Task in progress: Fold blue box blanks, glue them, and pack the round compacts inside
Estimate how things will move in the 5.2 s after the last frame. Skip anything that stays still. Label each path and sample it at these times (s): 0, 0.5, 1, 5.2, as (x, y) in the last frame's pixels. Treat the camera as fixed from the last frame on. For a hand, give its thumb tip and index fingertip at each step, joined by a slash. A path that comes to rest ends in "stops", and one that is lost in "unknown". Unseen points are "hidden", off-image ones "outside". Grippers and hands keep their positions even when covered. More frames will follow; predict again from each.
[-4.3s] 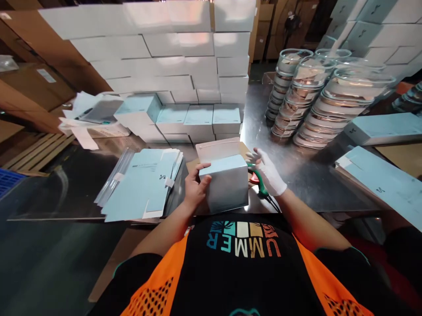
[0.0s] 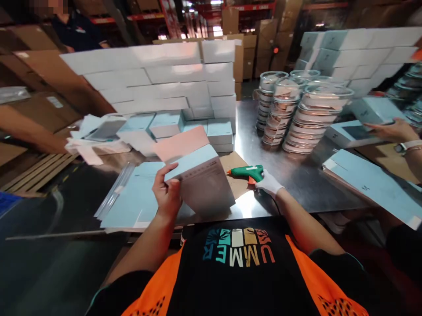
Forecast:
green hot glue gun: hidden (251, 172) (261, 155) (260, 160)
light blue carton: (199, 178) (214, 174) (218, 176) (213, 183)
left hand: (180, 174)/(177, 166) (214, 173)/(207, 162) (210, 173)/(204, 163) (201, 178)/(198, 172)

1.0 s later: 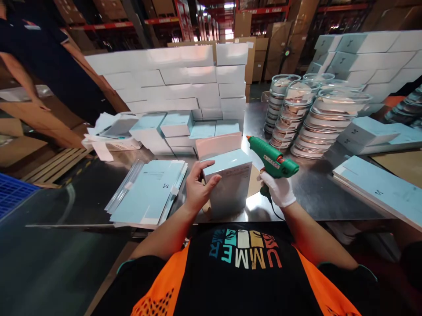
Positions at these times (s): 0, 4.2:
light blue carton: (228, 178) (221, 185)
left hand: (220, 174)/(213, 163) (209, 178)/(206, 172)
right hand: (257, 169)/(260, 173) (265, 179)/(269, 170)

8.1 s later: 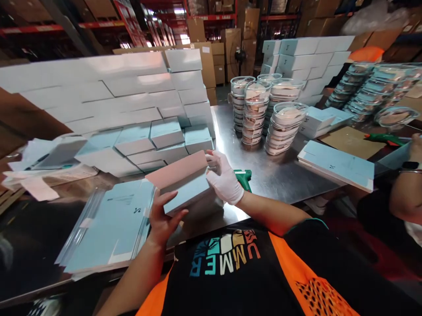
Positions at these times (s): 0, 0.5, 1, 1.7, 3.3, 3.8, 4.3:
green hot glue gun: (243, 178) (237, 168) (219, 179) (238, 179) (245, 191) stops
light blue carton: (187, 190) (185, 190) (204, 182) hidden (185, 160) (231, 142) (215, 206)
round clear compact: (289, 113) (289, 113) (289, 113) (289, 113) (271, 109) (259, 140) (211, 179)
left hand: (187, 207)/(172, 194) (160, 189)/(158, 178) (202, 186)/(192, 175) unknown
right hand: (204, 168)/(204, 150) (241, 180)/(243, 171) (216, 195)/(221, 192) (232, 164)/(232, 166) (268, 116)/(267, 123) (259, 130)/(257, 132) (224, 154)/(226, 157)

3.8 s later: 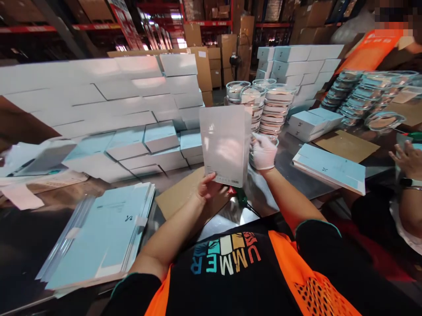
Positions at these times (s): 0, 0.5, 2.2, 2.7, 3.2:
green hot glue gun: (241, 194) (241, 194) (243, 163) (212, 182) (228, 186)
light blue carton: (226, 147) (209, 213) (191, 196) (196, 197) (193, 199)
round clear compact: (254, 145) (197, 189) hidden hidden hidden
left hand: (217, 173)/(220, 167) (191, 211)/(182, 194) (179, 197)/(174, 188) (195, 199)/(185, 190) (180, 200)/(176, 190)
right hand: (253, 135)/(251, 137) (218, 161)/(220, 164) (237, 182)/(237, 174) (216, 194)/(221, 195) (228, 175)/(231, 182)

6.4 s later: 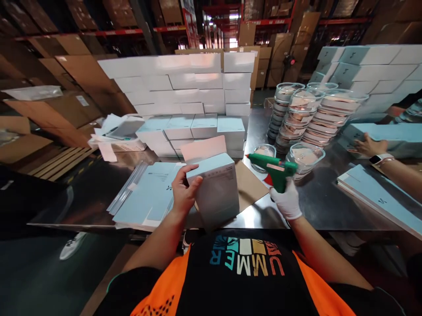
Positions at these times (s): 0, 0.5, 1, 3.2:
green hot glue gun: (274, 169) (239, 175) hidden (248, 184)
light blue carton: (214, 187) (227, 182) (222, 189) (228, 192)
round clear compact: (264, 155) (264, 155) (264, 155) (231, 195)
left hand: (202, 174)/(197, 166) (225, 183)/(217, 172) (209, 175)/(205, 167) (223, 209)/(218, 194)
right hand: (268, 186)/(271, 177) (238, 189)/(245, 190) unknown

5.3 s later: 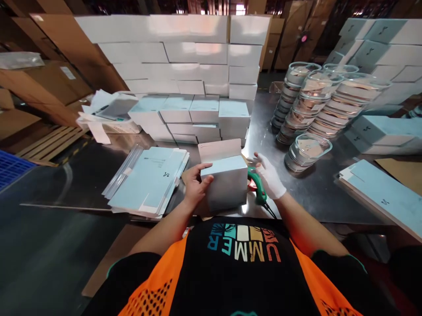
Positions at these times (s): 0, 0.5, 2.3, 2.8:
light blue carton: (224, 180) (219, 182) (137, 93) (137, 93)
flat light blue box blank: (149, 180) (149, 180) (154, 178) (151, 160)
left hand: (212, 176)/(210, 166) (216, 185)/(216, 175) (146, 174)/(132, 170) (130, 145)/(122, 151)
right hand: (251, 162)/(249, 161) (236, 181)/(232, 176) (228, 204)/(221, 197) (218, 194)/(217, 182)

